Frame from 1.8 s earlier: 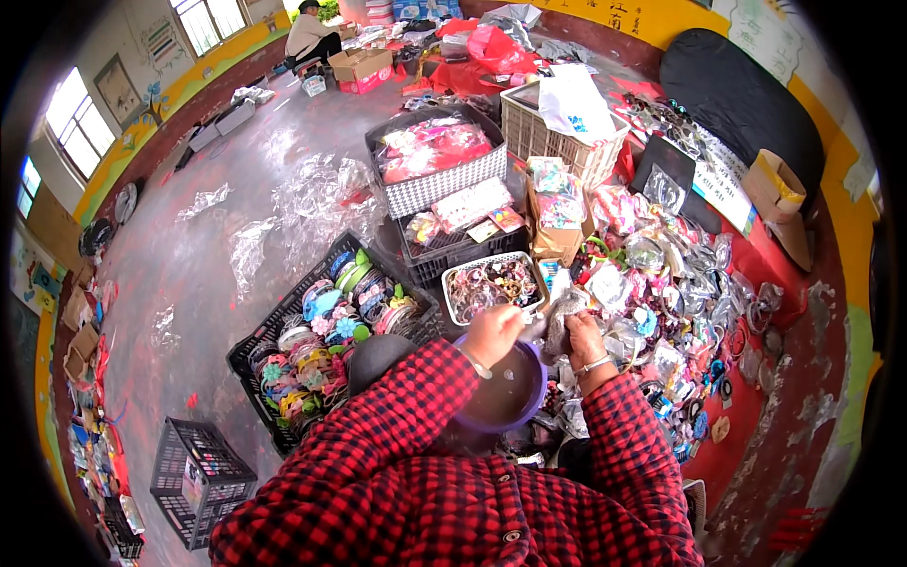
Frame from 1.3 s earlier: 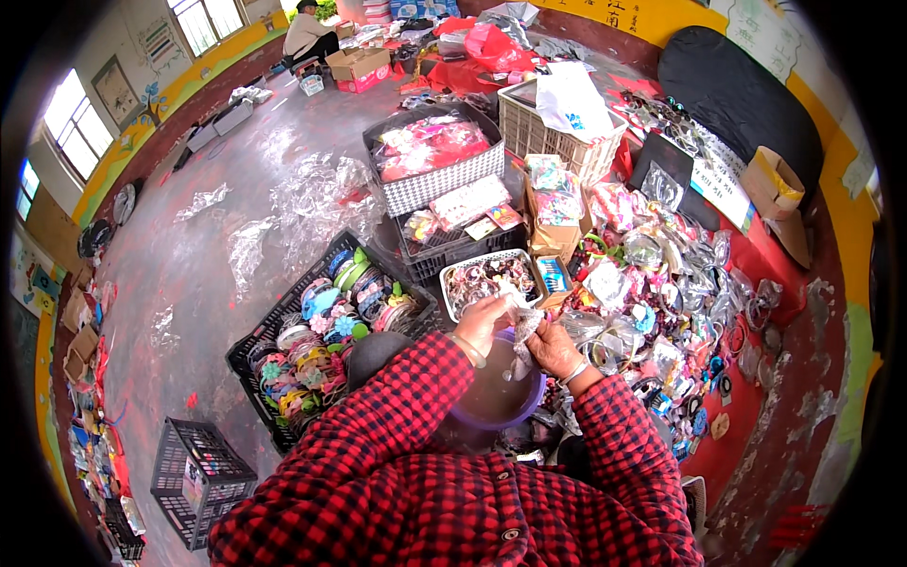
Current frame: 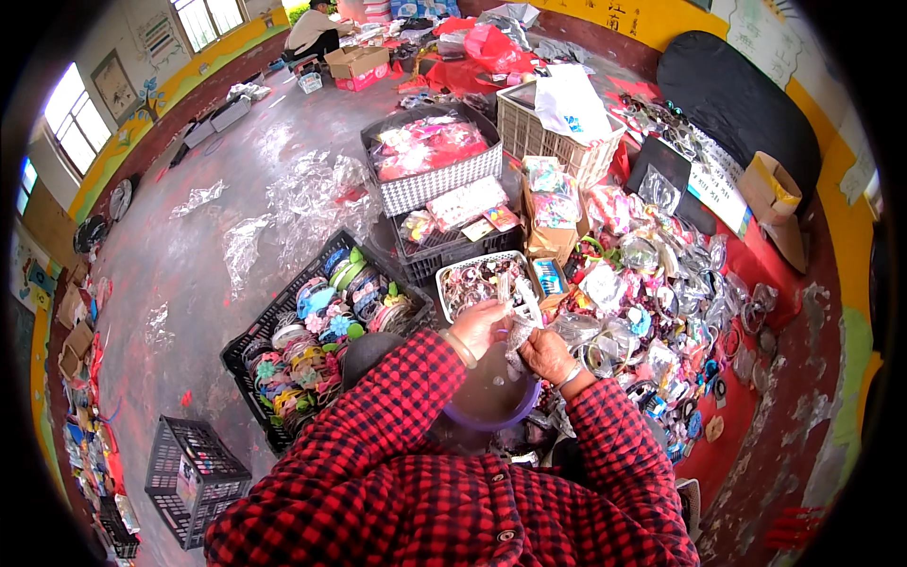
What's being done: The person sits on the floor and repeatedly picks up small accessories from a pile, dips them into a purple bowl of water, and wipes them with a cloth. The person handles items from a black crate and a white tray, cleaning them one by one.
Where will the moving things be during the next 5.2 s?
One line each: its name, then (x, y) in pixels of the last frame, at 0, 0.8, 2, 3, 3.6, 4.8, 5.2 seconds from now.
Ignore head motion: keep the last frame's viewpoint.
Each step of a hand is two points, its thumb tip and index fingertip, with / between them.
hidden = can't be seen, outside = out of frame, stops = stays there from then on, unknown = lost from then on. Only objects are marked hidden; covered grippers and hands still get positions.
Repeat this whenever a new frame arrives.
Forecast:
grey cleaning cloth: (517, 346) (521, 336) (512, 337) (538, 341) (556, 392) stops
white headband: (519, 301) (522, 295) (513, 288) (395, 267) (315, 365) (353, 352) (361, 330)
left hand: (505, 302)/(513, 306) (511, 306)/(516, 310) (481, 280)/(493, 288) (349, 249)/(362, 252) (309, 363)/(303, 352) (347, 350)/(346, 340) (359, 331)/(356, 321)
right hand: (519, 341)/(520, 339) (521, 344)/(529, 347) (512, 345)/(516, 340) (536, 354)/(543, 352) (559, 394)/(572, 393) stops

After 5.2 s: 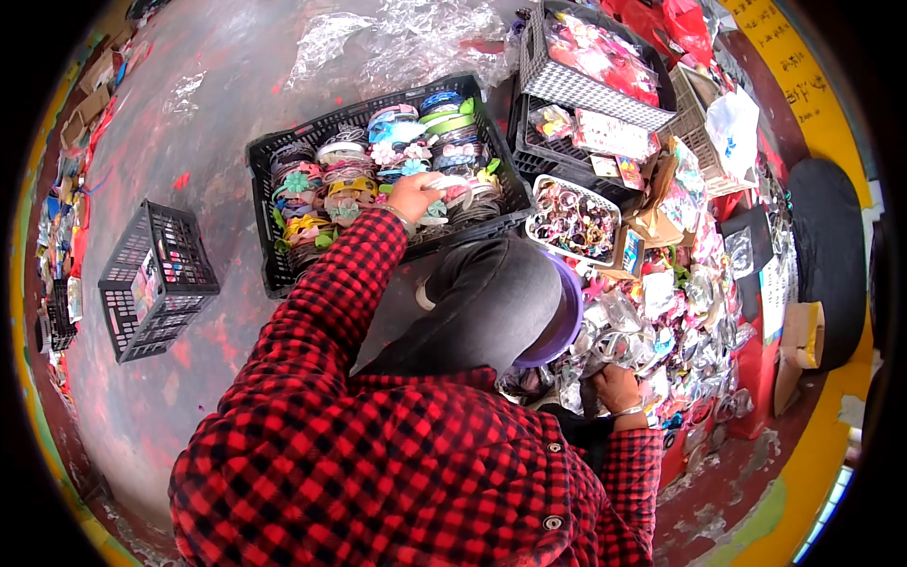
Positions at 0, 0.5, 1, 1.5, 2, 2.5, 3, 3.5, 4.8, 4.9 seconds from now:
grey cleaning cloth: (590, 374) (586, 378) (584, 380) (582, 379) (583, 379) (587, 386) (593, 375) (604, 343) (626, 321) (618, 335)
white headband: (444, 193) (484, 207) (481, 215) hidden hidden hidden hidden hidden hidden hidden
left hand: (442, 194)/(442, 180) (481, 210)/(482, 193) (475, 224)/(467, 215) (483, 221)/(468, 214) (460, 219)/(444, 211) (523, 196)/(521, 197) (612, 369)/(623, 354) (616, 336)/(625, 324) (607, 338)/(627, 313) (603, 357)/(634, 322)
right hand: (598, 374)/(602, 379) (593, 377)/(598, 382) (591, 377)/(598, 381) (591, 379)/(598, 384) (592, 386)/(593, 388) (607, 377)/(604, 367) (624, 385)/(616, 372) (660, 455)/(661, 444) (635, 334)/(618, 320) (640, 322)/(626, 310)

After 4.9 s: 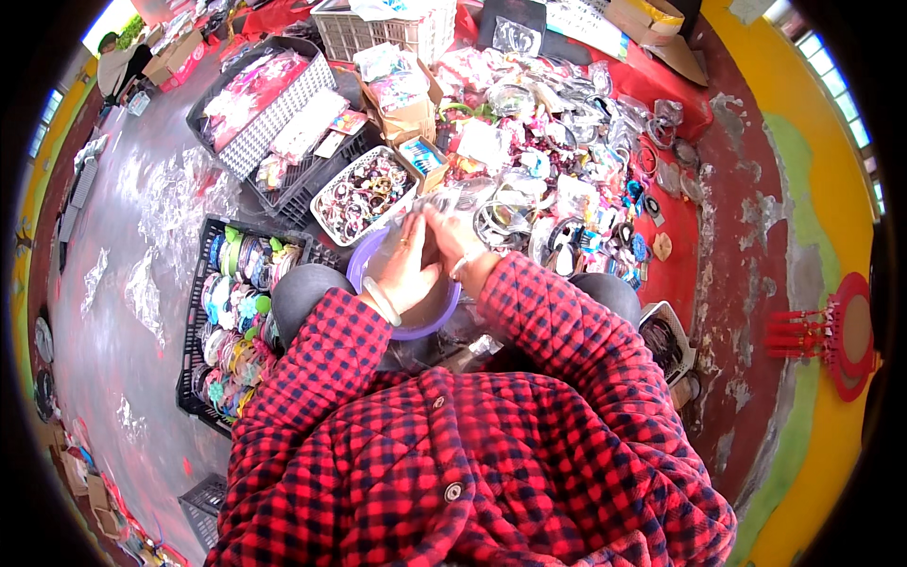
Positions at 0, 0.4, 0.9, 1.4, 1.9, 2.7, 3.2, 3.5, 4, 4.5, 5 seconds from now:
grey cleaning cloth: (428, 234) (529, 208) (470, 320) (519, 226) (490, 218) (482, 227) (462, 241) (458, 241) (429, 218) (418, 227) (393, 241)
thin silver-grey headband: hidden hidden hidden hidden (418, 196) (418, 186) (443, 201) (418, 199) (444, 225) (441, 231) (395, 184)
left hand: (437, 261)/(421, 213) (431, 251)/(432, 239) (442, 262)/(445, 257) (434, 257)/(436, 256) (357, 206)/(390, 203) (404, 228)/(410, 227) (431, 247)/(431, 235) (411, 233)/(416, 235) (409, 226)/(414, 219) (405, 227)/(407, 216) (389, 217)/(384, 207)
right hand: (429, 205)/(417, 211) (514, 203)/(517, 200) (491, 300)/(499, 292) (521, 239)/(523, 228) (478, 193)/(467, 179) (469, 181)/(461, 194) (449, 200)/(451, 209) (456, 188)/(442, 203) (466, 167)/(441, 179) (453, 181)/(422, 189) (436, 215)/(422, 203)

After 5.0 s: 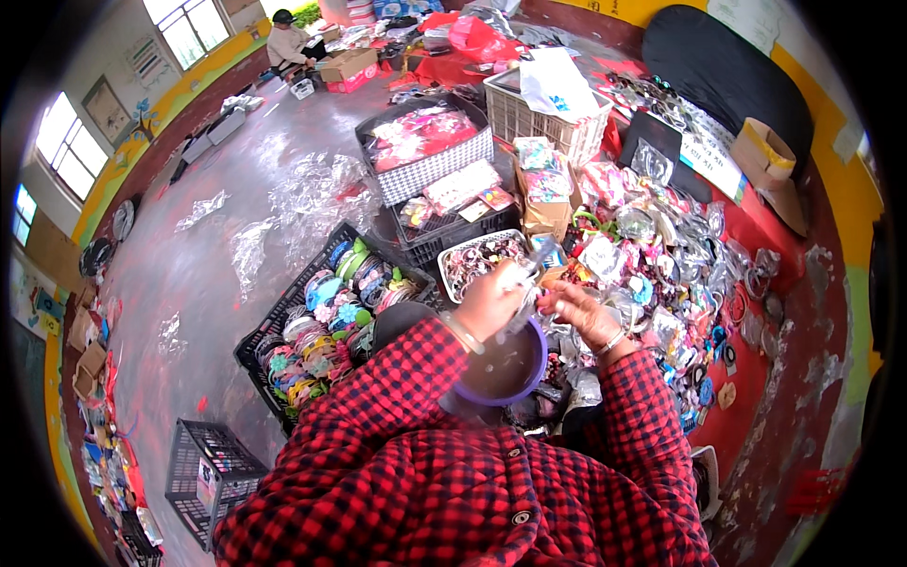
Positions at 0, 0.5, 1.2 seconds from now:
grey cleaning cloth: (519, 309) (524, 361) (571, 293)
thin silver-grey headband: (537, 265) (566, 300) (533, 253)
left hand: (523, 289)/(522, 280) (554, 312)/(552, 302) (527, 283)/(530, 288)
right hand: (558, 302)/(548, 290) (541, 322)/(541, 322) (596, 273)/(573, 264)

